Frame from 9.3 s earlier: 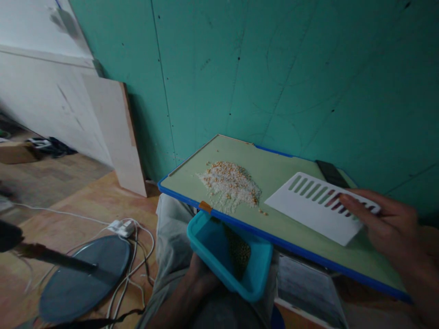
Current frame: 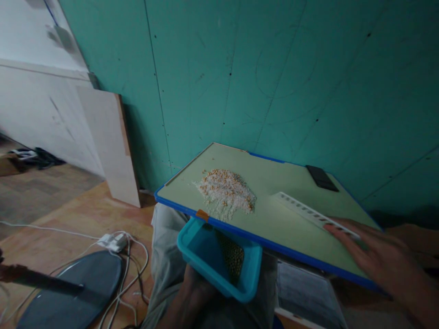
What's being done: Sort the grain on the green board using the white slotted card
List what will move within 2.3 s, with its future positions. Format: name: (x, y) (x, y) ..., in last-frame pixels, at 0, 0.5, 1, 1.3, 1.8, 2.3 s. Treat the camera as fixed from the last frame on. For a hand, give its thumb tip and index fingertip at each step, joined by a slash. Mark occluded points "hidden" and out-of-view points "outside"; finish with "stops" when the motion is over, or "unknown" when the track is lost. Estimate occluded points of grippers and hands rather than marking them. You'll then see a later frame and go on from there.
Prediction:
white slotted card: (312, 215) (242, 171) (224, 198) (223, 200) (236, 182) (237, 188)
left hand: (211, 239)/(217, 238) (210, 235)/(217, 245) (211, 240)/(216, 249) (211, 238)/(221, 241) (214, 250)/(212, 254) (214, 244)/(210, 245)
right hand: (342, 234)/(315, 231) (249, 166)/(254, 171) (231, 197)/(244, 197) (230, 196)/(243, 198) (243, 176)/(249, 180) (241, 181)/(247, 185)

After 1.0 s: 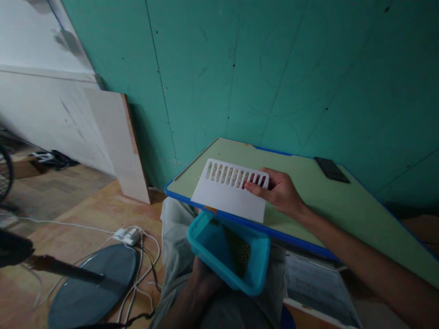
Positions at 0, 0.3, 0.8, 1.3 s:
white slotted card: (232, 189) (231, 191) (244, 174) (244, 180)
left hand: (220, 231)/(226, 239) (220, 229)/(230, 232) (223, 240)/(222, 243) (223, 235)/(219, 235)
right hand: (240, 187)/(252, 188) (238, 187)/(250, 189) (251, 166)/(256, 171) (248, 172)/(254, 176)

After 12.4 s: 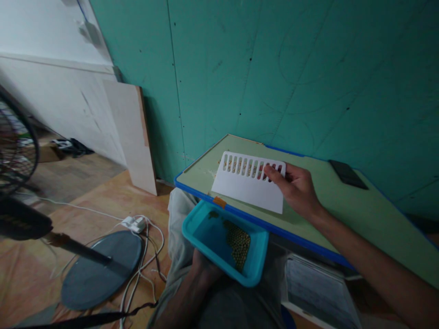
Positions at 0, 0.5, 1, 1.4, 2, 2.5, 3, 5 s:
white slotted card: (251, 181) (249, 182) (253, 183) (261, 178) (283, 170) (309, 176) (314, 179) (330, 201)
teal plastic container: hidden hidden hidden (223, 242) (221, 242) (226, 246) (239, 255) (249, 261)
right hand: (258, 167)/(259, 175) (258, 168)/(258, 176) (261, 166)/(265, 177) (267, 161)/(271, 171) (289, 151)/(294, 159) (313, 158)/(318, 165) (316, 162)/(320, 166) (322, 179)/(317, 169)

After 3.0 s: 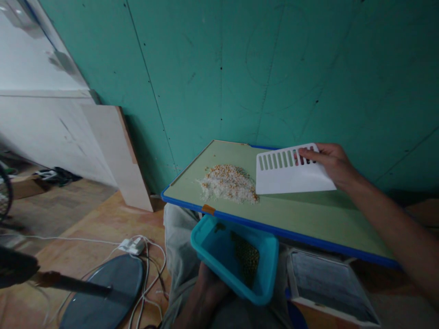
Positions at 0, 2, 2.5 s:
white slotted card: (294, 170) (313, 189) (301, 188)
teal plastic container: (235, 258) (245, 262) (242, 261)
left hand: (225, 236)/(234, 238) (237, 242)/(247, 242) (232, 242)/(241, 244)
right hand: (291, 154)/(298, 157) (302, 169)/(297, 160) (299, 166)/(297, 158)

